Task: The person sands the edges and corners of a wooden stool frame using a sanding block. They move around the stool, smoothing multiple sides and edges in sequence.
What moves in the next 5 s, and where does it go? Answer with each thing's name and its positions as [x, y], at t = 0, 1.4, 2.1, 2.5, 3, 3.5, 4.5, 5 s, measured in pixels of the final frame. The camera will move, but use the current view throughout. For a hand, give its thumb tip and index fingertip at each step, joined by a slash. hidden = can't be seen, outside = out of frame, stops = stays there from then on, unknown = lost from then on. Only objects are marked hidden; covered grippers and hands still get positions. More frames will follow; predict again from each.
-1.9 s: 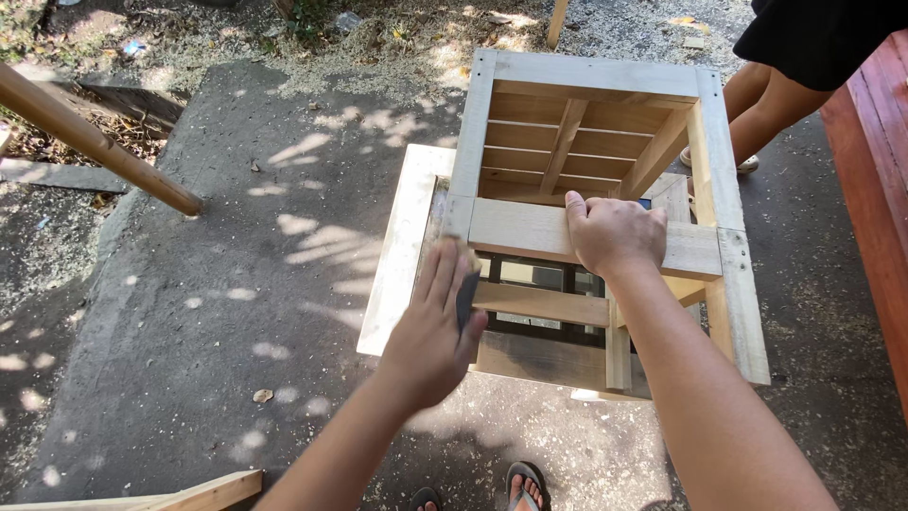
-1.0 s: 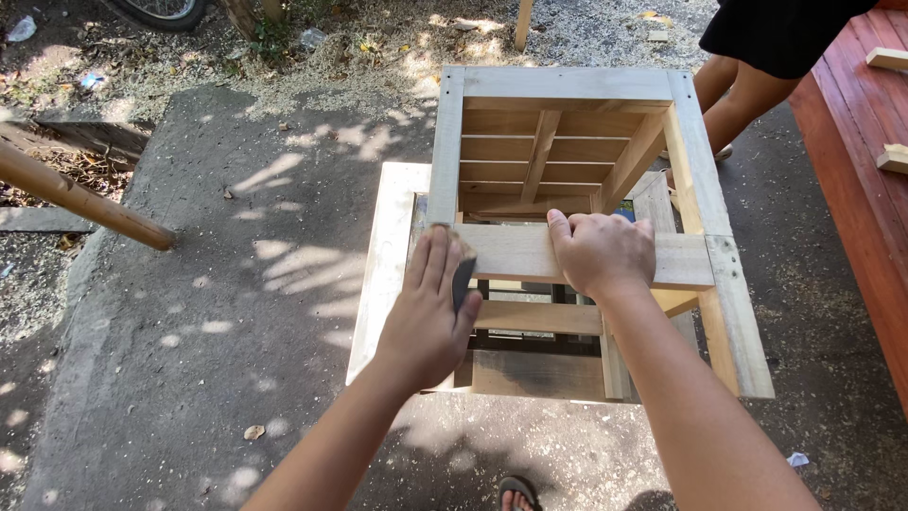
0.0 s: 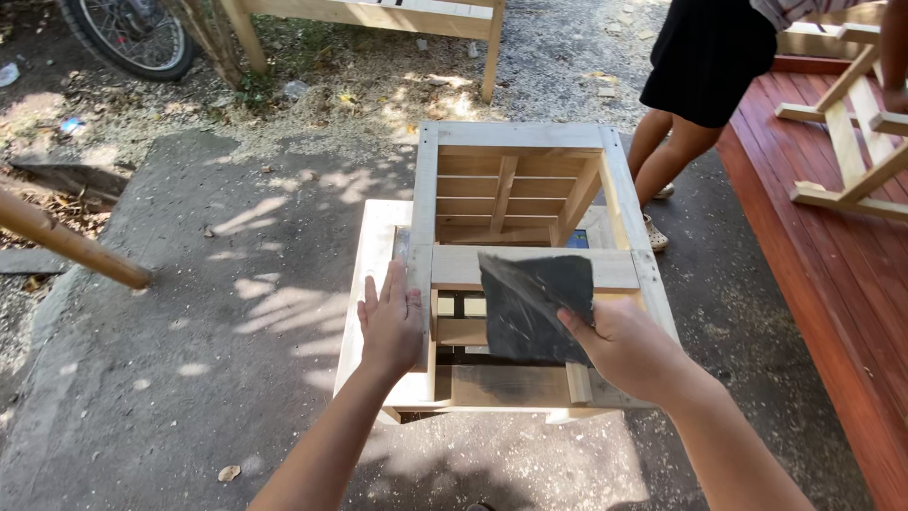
sheet of sandpaper: [536, 305] [451, 336] [456, 337] [452, 341] [454, 324] [454, 330] [456, 324] [600, 234]
left hand: [415, 288]/[394, 256] [433, 286]/[417, 254] [419, 280]/[392, 252] [419, 282]/[395, 253] [423, 282]/[397, 252] [426, 286]/[400, 256] [430, 290]/[402, 256] [435, 278]/[419, 252]
right hand: [567, 315]/[587, 345] [432, 306]/[428, 305] [438, 309]/[420, 330] [439, 308]/[421, 325] [443, 305]/[417, 323] [435, 303]/[427, 309] [435, 300]/[423, 307] [578, 254]/[585, 233]

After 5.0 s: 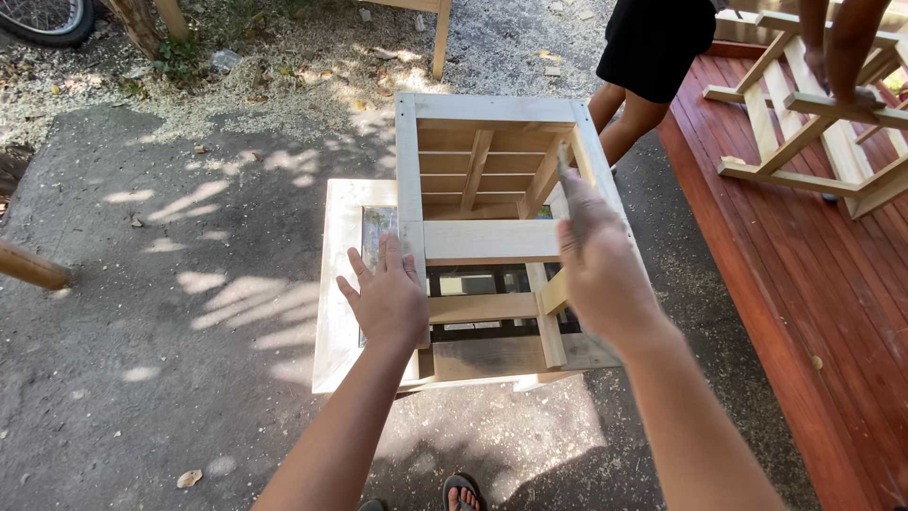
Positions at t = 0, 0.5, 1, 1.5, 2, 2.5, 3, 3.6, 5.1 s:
sheet of sandpaper: [575, 206] [504, 253] [487, 239] [487, 233] [486, 235] [477, 230] [453, 230] [485, 231] [482, 230]
left hand: [409, 257]/[390, 233] [407, 249]/[389, 228] [404, 251]/[386, 232] [401, 248]/[380, 217] [406, 247]/[376, 218] [405, 241]/[369, 211] [407, 242]/[368, 216] stops
right hand: [555, 226]/[559, 205] [476, 279]/[463, 234] [466, 270]/[450, 229] [480, 263]/[445, 227] [474, 267]/[454, 224] [468, 256]/[431, 226] [440, 265]/[404, 232] [472, 264]/[447, 227] [454, 253]/[437, 223]

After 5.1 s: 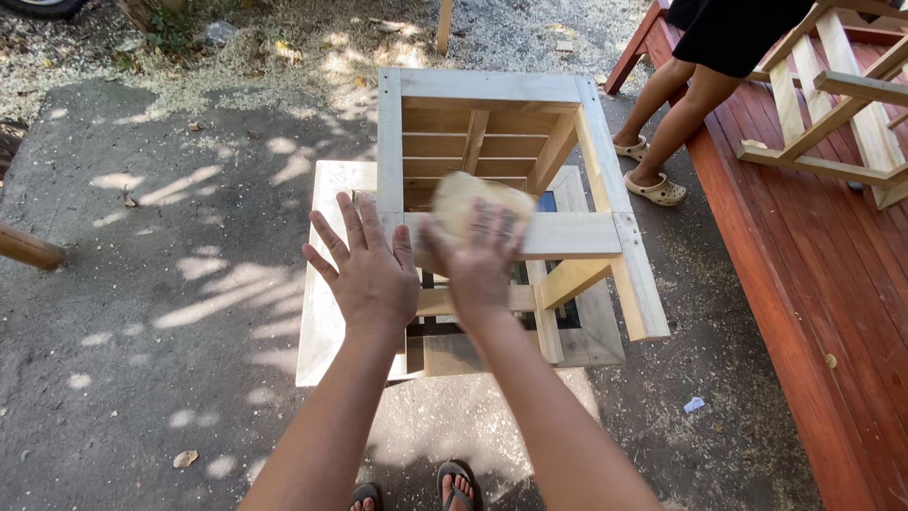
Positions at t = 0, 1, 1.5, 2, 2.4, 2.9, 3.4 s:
sheet of sandpaper: [477, 217] [576, 221] [582, 224] [511, 222] [504, 222] [503, 219] [484, 219]
right hand: [448, 241]/[428, 209] [546, 236]/[524, 202] [557, 249]/[540, 213] [484, 261]/[447, 225] [472, 257]/[440, 224] [465, 257]/[446, 219] [434, 256]/[420, 216]

